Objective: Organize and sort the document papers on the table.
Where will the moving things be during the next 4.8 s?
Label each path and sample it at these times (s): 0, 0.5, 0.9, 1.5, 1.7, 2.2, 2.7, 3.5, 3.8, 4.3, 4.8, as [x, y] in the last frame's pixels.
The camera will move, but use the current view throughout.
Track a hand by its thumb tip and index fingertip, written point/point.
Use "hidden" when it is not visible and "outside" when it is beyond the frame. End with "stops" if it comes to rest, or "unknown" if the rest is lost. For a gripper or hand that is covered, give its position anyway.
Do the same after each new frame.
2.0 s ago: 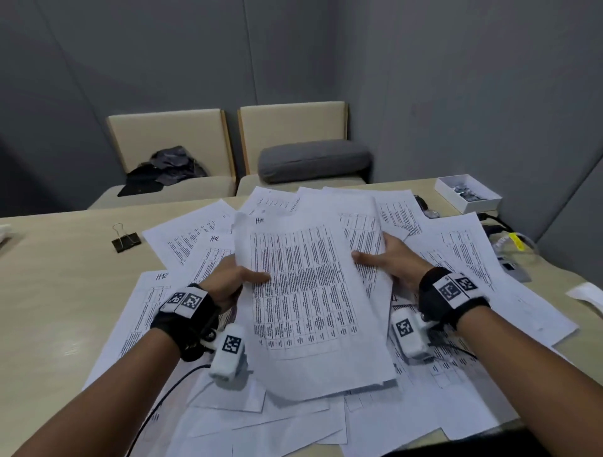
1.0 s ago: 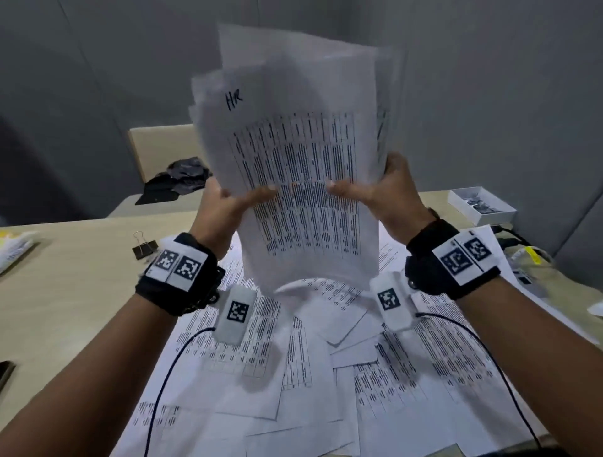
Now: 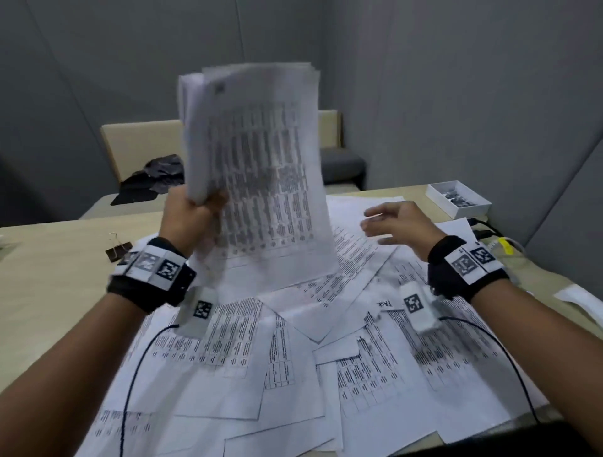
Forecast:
thick stack of printed papers marked HR: [259, 179] [273, 279] [269, 283] [275, 274] [259, 260] [275, 280] [304, 280] [276, 190] [178, 234] [200, 302] [177, 261]
few loose printed sheets: [349, 259] [345, 266] [367, 219] [348, 204] [323, 275] [346, 266] hidden hidden hidden hidden hidden
bunch of printed sheets marked HR: hidden hidden hidden hidden hidden hidden hidden [242, 325] [242, 325] [261, 304] [320, 206]
left hand: [225, 192]/[220, 206] [240, 280]/[229, 286] [240, 282]/[233, 285] [257, 263]/[257, 258] [251, 256]/[255, 261] [253, 256]/[254, 269] [272, 241]/[268, 256] [234, 216]/[229, 228] [134, 243]/[126, 249] [159, 314]/[153, 317] [141, 277]/[139, 273]
right hand: [362, 228]/[363, 217] [378, 260]/[392, 249] [392, 206]/[418, 155] [386, 205]/[400, 183] [361, 256]/[378, 233] [367, 237]/[378, 210] [327, 254]/[336, 245] [320, 261]/[322, 234] [335, 265]/[344, 246] [268, 290]/[291, 272] [372, 195]/[381, 181]

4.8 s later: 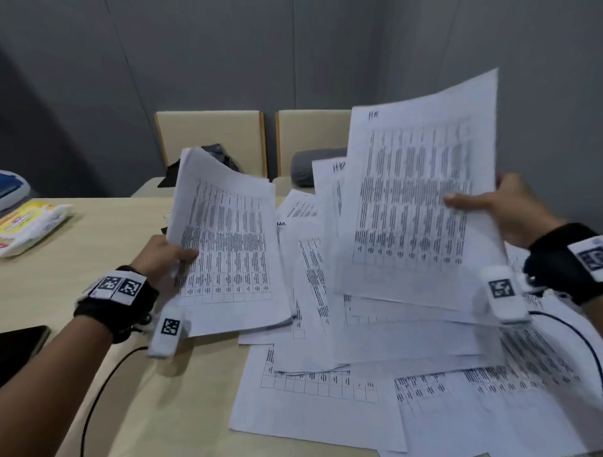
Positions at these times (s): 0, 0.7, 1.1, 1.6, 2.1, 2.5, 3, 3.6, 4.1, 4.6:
thick stack of printed papers marked HR: [228, 245] [355, 217] [371, 126] [358, 187] [343, 190] [367, 195] [351, 242] [354, 244] [321, 253] [227, 284]
bunch of printed sheets marked HR: [415, 203] [376, 210] hidden hidden hidden hidden hidden hidden hidden hidden
bunch of printed sheets marked HR: hidden hidden [376, 309] [376, 309] [376, 309] [376, 309] [376, 309] [376, 309] [376, 309] [338, 285]
left hand: [196, 256]/[193, 252] [323, 221]/[314, 230] [321, 164]/[316, 147] [324, 165]/[320, 157] [300, 184]/[288, 200] [260, 182]/[248, 166] [283, 240]/[284, 229] [292, 246]/[284, 229] [301, 234]/[277, 224] [195, 287]/[182, 293]
right hand: [440, 199]/[445, 186] [384, 220]/[393, 207] [398, 137]/[423, 127] [382, 179]/[398, 157] [390, 139]/[441, 62] [434, 176]/[449, 147] [408, 258]/[411, 231] [412, 252]/[412, 231] [362, 205]/[373, 195] [363, 260]/[388, 243]

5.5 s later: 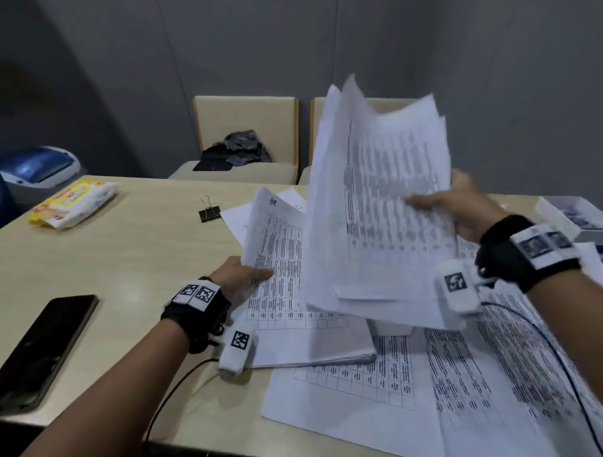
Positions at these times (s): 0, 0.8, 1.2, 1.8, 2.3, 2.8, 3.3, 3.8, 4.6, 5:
thick stack of printed papers marked HR: [283, 283] [276, 282] [268, 279] [280, 274] [280, 276] [280, 274] [302, 278] [310, 193] [333, 178] [335, 167]
bunch of printed sheets marked HR: hidden [353, 265] [347, 257] [424, 277] [373, 255] [383, 204] [321, 266] hidden hidden hidden
left hand: [274, 279]/[266, 276] [243, 275]/[242, 270] [236, 275]/[236, 265] [248, 268]/[247, 260] [248, 274]/[246, 265] [248, 273]/[246, 263] [241, 219]/[257, 234] [279, 200]/[273, 175] [286, 144]/[283, 131] [296, 178]/[288, 178]
right hand: [403, 204]/[410, 181] [363, 248]/[380, 235] [352, 253]/[374, 239] [459, 250]/[467, 245] [387, 244]/[403, 240] [402, 195]/[409, 187] [345, 254]/[355, 241] [352, 199]/[363, 170] [350, 184]/[364, 159] [365, 121]/[450, 48]

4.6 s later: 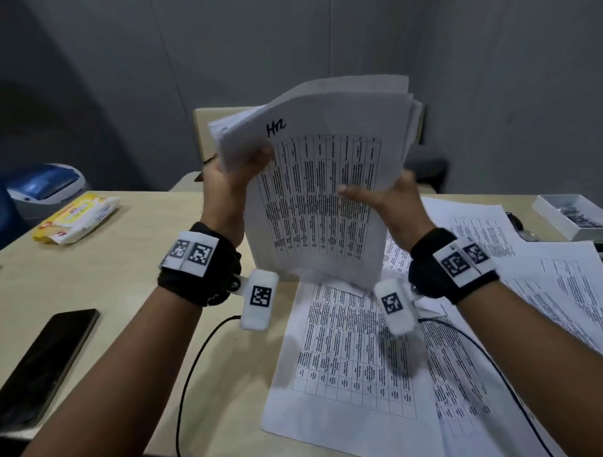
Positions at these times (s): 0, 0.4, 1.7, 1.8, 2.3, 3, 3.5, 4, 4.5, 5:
thick stack of printed papers marked HR: [318, 188] [314, 170] [354, 237] [354, 236] [331, 251] [210, 286] [223, 293] stops
thin stack of printed papers: hidden hidden hidden hidden hidden [316, 266] [316, 266] [360, 249] [366, 285] [373, 295]
left hand: [273, 156]/[270, 143] [286, 188]/[279, 189] [292, 244]/[289, 226] [295, 248]/[290, 228] [297, 227]/[290, 213] [182, 283]/[163, 278] [301, 225]/[294, 231] [300, 248]/[293, 248] [317, 247]/[310, 257] [335, 282]/[321, 275]
right hand: [338, 192]/[352, 167] [349, 131]/[428, 57] [399, 248]/[405, 227] [402, 242]/[411, 225] [383, 196]/[386, 176] [336, 255]/[339, 239] [339, 288]/[357, 271] [363, 274]/[372, 283] [366, 333]/[352, 304] [401, 304]/[402, 275]

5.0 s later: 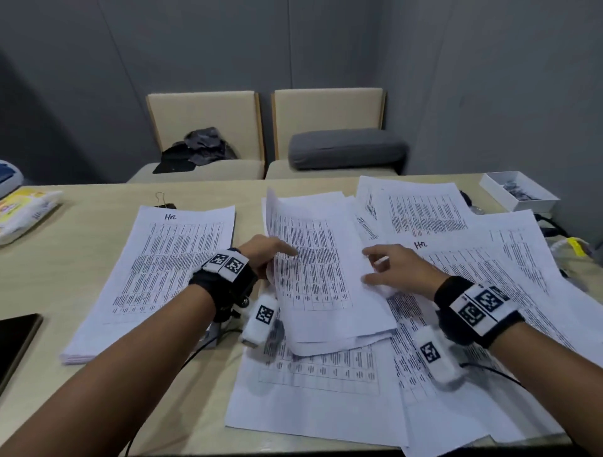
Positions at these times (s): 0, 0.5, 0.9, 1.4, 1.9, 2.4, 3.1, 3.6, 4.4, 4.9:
thin stack of printed papers: [320, 269] [251, 238] [245, 263] [289, 247] [339, 265] [342, 270] [360, 131] [376, 164] [297, 263] [291, 258]
printed table sheets: [320, 372] [323, 337] [366, 282] [402, 261] [367, 311] [369, 308] hidden hidden hidden hidden
printed sheets marked HR: [481, 283] [481, 283] [481, 283] [481, 283] [481, 283] [481, 283] [481, 283] [481, 283] [434, 327] [416, 332]
left hand: [298, 264]/[285, 260] [213, 243]/[214, 234] [212, 261]/[211, 256] [272, 248]/[280, 232] [314, 248]/[304, 251] [302, 255]/[300, 237] [313, 98]/[304, 92] [318, 170]/[315, 171] [253, 253]/[246, 252] [253, 249]/[247, 252]
right hand: [362, 281]/[363, 254] [348, 290]/[375, 256] [400, 233]/[405, 220] [422, 234]/[435, 222] [394, 265]/[419, 274] [405, 239]/[427, 257] [402, 93]/[411, 81] [378, 182]/[397, 165] [453, 284]/[474, 265] [420, 303]/[451, 265]

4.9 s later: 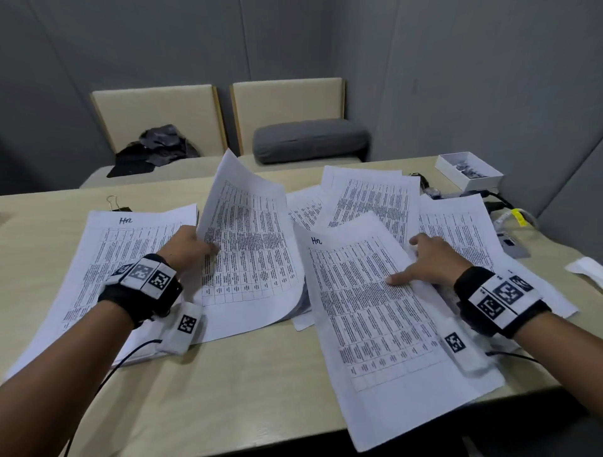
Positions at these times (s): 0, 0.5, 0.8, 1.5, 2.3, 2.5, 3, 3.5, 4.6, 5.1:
thin stack of printed papers: [247, 250] [242, 240] [251, 209] [249, 239] [254, 259] [236, 262] [262, 255] [262, 254] [281, 251] [280, 263]
printed sheets marked HR: [382, 311] [393, 184] [347, 202] [250, 239] hidden hidden hidden hidden hidden hidden
printed table sheet: [369, 203] [368, 209] [368, 211] [367, 216] [334, 146] [290, 210] [258, 254] hidden hidden hidden
printed table sheet: hidden hidden hidden [321, 265] [321, 265] [321, 265] [321, 265] [288, 222] [268, 240] [282, 251]
left hand: [218, 247]/[211, 251] [213, 234]/[206, 238] [247, 211]/[246, 210] [217, 230]/[209, 227] [224, 248]/[221, 242] [222, 225]/[219, 235] [233, 254]/[224, 242] [231, 256]/[225, 240] [263, 227]/[253, 236] [250, 258]/[248, 252]
right hand: [386, 283]/[412, 245] [428, 158]/[428, 153] [386, 181]/[380, 177] [389, 209]/[407, 205] [369, 166]/[382, 134] [332, 216]/[335, 186] [341, 223]/[355, 206] [331, 232]/[338, 226] [312, 247]/[321, 215] [425, 256]/[466, 237]

